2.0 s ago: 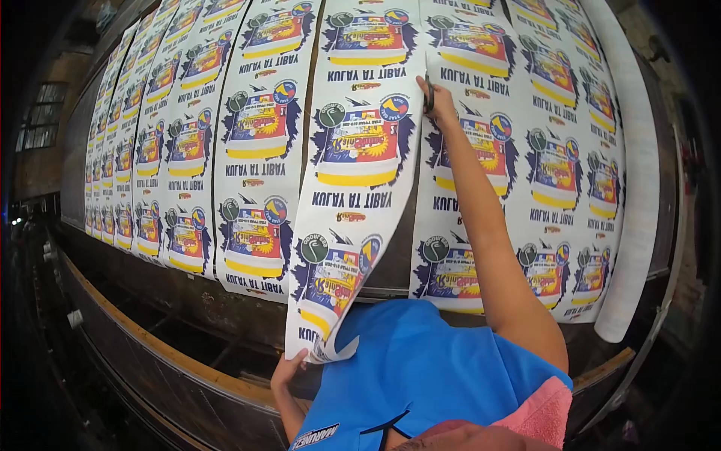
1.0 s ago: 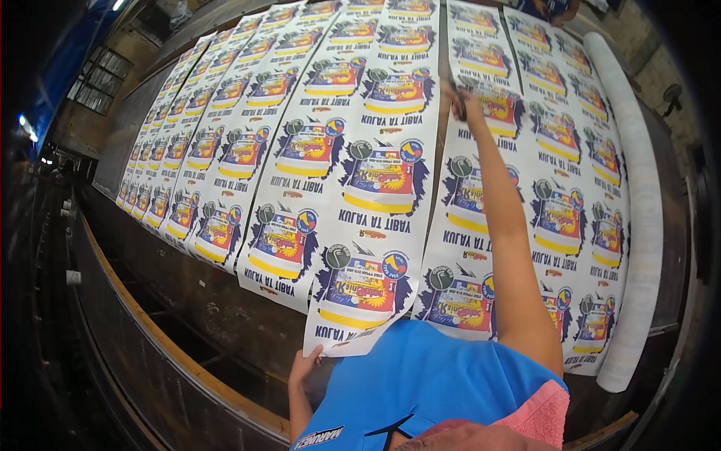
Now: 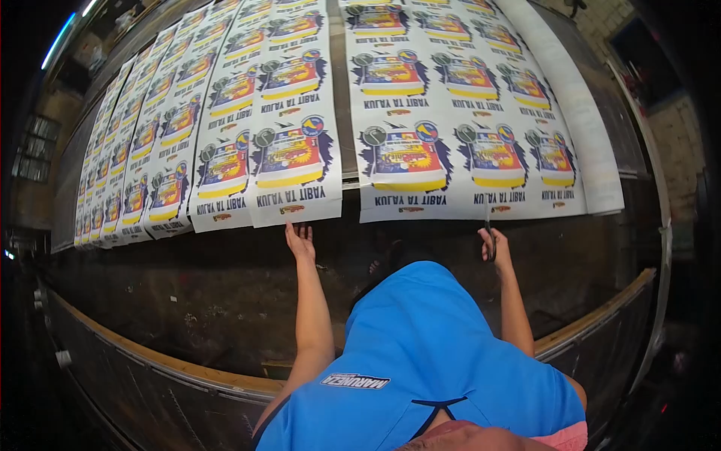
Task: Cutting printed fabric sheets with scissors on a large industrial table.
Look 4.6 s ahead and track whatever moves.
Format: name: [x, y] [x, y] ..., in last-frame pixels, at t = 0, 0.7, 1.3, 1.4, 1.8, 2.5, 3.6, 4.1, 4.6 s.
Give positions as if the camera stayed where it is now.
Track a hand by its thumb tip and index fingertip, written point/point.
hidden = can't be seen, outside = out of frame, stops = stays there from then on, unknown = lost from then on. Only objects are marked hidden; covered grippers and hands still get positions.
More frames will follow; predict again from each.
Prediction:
black-handled scissors: [490, 239] [468, 250] [472, 239] [472, 242] [471, 214] [448, 121] [417, 34] [448, 57] [524, 165]
printed fabric strip: [293, 101] [290, 80] stops
printed fabric strip: [391, 85] [401, 79] [406, 83] [405, 82] [402, 80] [398, 79] [385, 75] [378, 73] [371, 78]
left hand: [289, 221]/[295, 218] [383, 225]/[383, 230] [380, 225]/[379, 229] [380, 225]/[378, 229] [380, 229]/[378, 237] [366, 237]/[363, 248] [375, 268]/[381, 273] [367, 228]/[373, 239] [371, 232]/[371, 227]
right hand: [479, 226]/[480, 232] [461, 249]/[460, 258] [466, 237]/[464, 249] [465, 240]/[466, 251] [463, 210]/[462, 223] [440, 116]/[443, 132] [410, 27]/[414, 38] [444, 56]/[444, 65] [518, 160]/[517, 168]

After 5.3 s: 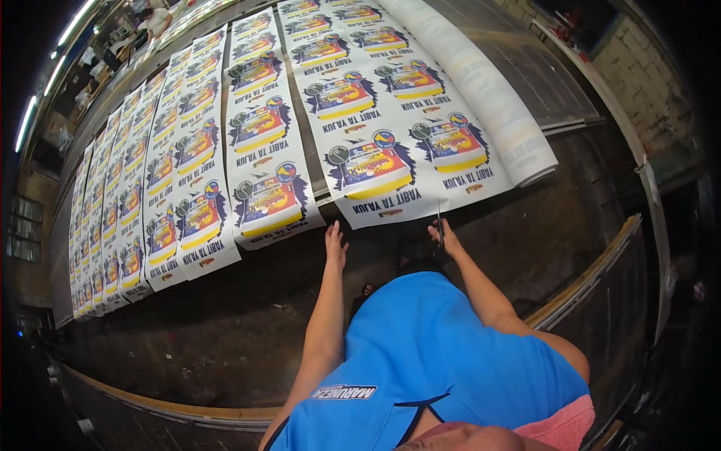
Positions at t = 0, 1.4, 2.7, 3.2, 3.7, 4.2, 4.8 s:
black-handled scissors: [439, 225] [408, 134] [358, 52] [405, 84] [440, 128] stops
printed fabric strip: [341, 101] [345, 103] [331, 86] [332, 87] [337, 94] [301, 105] [252, 123]
left hand: [336, 223]/[333, 225] [341, 220]/[343, 222] [345, 250]/[348, 253] [342, 217]/[344, 221] [345, 209]/[349, 211] [302, 211]/[303, 211] [249, 259]/[248, 261]
right hand: [430, 227]/[436, 226] [399, 134]/[406, 145] [353, 49]/[356, 57] [401, 83]/[401, 82] [444, 139]/[446, 122] [409, 155]/[408, 143] [319, 174]/[320, 175]

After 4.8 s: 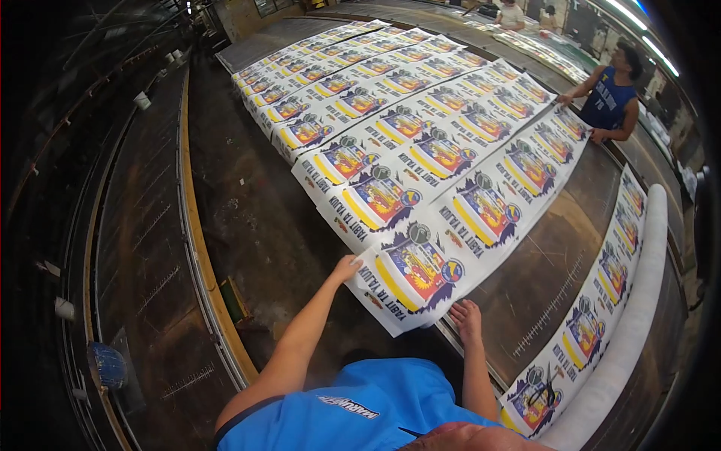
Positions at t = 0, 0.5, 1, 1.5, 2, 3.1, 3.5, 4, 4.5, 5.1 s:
printed fabric strip: [490, 203] [489, 204] [427, 149] [432, 157] [410, 128] [384, 113] [354, 90] [339, 90] [354, 92] [313, 67]
left hand: [363, 262]/[360, 260] [380, 264]/[382, 266] [349, 195]/[352, 196] [352, 211]/[344, 205] [330, 177]/[334, 180] [318, 161]/[320, 168] [295, 112]/[300, 118] [284, 138]/[283, 137] [286, 146]/[289, 151] [265, 111]/[269, 112]
right hand: [467, 302]/[467, 299] [465, 286]/[467, 280] [446, 230]/[447, 226] [426, 240]/[433, 244] [414, 224]/[410, 224] [377, 196]/[377, 202] [368, 161]/[367, 164] [348, 161]/[357, 168] [336, 158]/[337, 162] [297, 117]/[303, 119]

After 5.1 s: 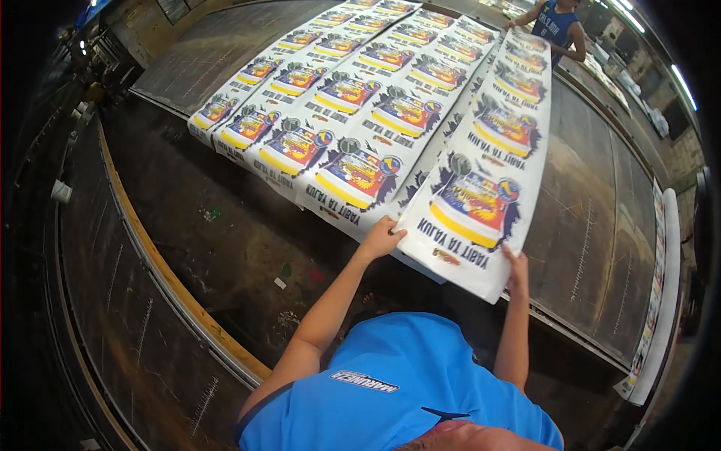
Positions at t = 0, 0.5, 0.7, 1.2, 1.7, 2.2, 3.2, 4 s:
printed fabric strip: [501, 141] [476, 148] [475, 144] [413, 92] [351, 83] [349, 83] [353, 91] [289, 50]
left hand: [407, 233]/[403, 226] [382, 237]/[380, 236] [381, 231]/[385, 230] [312, 147]/[320, 144] [237, 127]/[237, 120] [261, 135]/[258, 126] [280, 166]/[282, 158] [241, 126]/[236, 116]
right hand: [505, 248]/[504, 245] [467, 245]/[466, 243] [477, 240]/[477, 235] [433, 184]/[434, 177] [309, 158]/[310, 159] [290, 157]/[293, 157] [341, 186]/[352, 188] [267, 99]/[276, 98]

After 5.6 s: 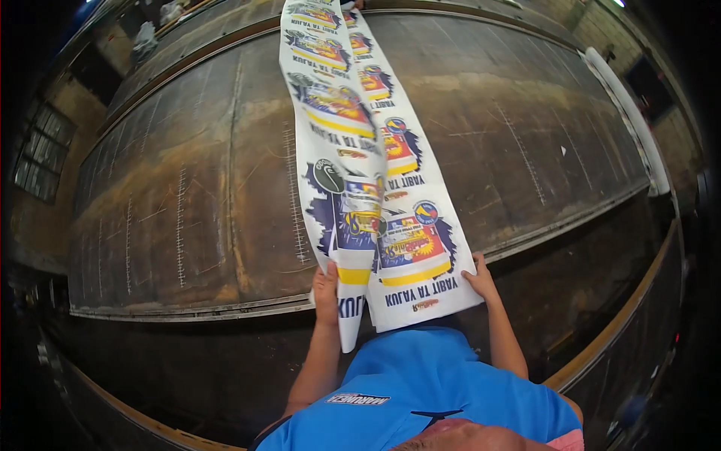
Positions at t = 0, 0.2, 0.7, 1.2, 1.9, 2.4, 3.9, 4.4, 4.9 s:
printed fabric strip: [403, 158] [431, 239] hidden hidden hidden hidden hidden hidden hidden
printed fabric strip: [336, 141] [367, 138] [376, 155] [379, 148] stops
left hand: [322, 263]/[330, 253] [355, 264]/[362, 260] [369, 287]/[358, 283] [427, 344]/[422, 347] [507, 329]/[503, 333] [547, 296]/[540, 297] [646, 209]/[645, 209] [654, 190]/[655, 189] [642, 174]/[642, 165]
right hand: [464, 271]/[472, 257] [481, 264]/[489, 247] [629, 421]/[627, 421] [638, 417]/[635, 407] unknown

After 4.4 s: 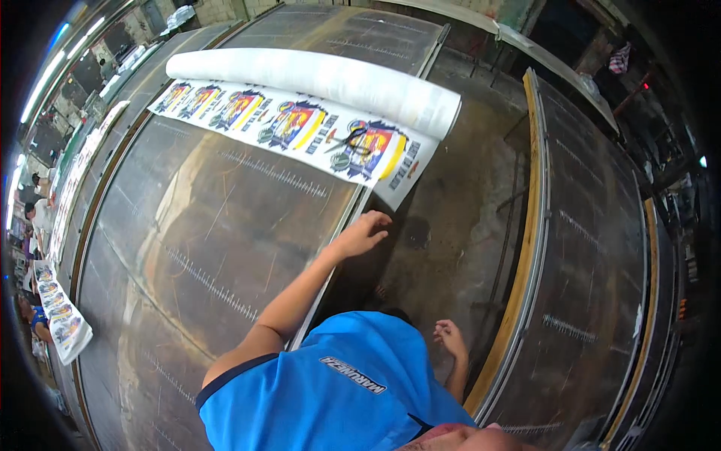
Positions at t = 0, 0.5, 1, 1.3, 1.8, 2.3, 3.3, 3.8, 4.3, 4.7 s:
black-handled scissors: [349, 141] [349, 141] [347, 150] [338, 153] [334, 167] [354, 152] [430, 136] [426, 145] [429, 109] [419, 104]
roll of printed fabric: [321, 77] [321, 77] [327, 75] [318, 79] [334, 92] [327, 95] [336, 73] [324, 81] [334, 79] [326, 82]
left hand: [384, 235]/[386, 223] [363, 171]/[355, 146] [361, 158]/[354, 140] [355, 160]/[351, 159] [343, 171]/[330, 178] [355, 158]/[344, 160] [438, 140]/[423, 143] [435, 148]/[421, 152] [430, 112]/[414, 112] [431, 112]/[404, 113]
right hand: [437, 327]/[436, 325] [503, 65]/[505, 46] [408, 97]/[410, 79] [410, 96]/[405, 81] [433, 109]/[419, 119] [467, 75]/[457, 72] [464, 103]/[448, 93] [411, 92]/[404, 78] [439, 94]/[423, 86] [438, 3]/outside

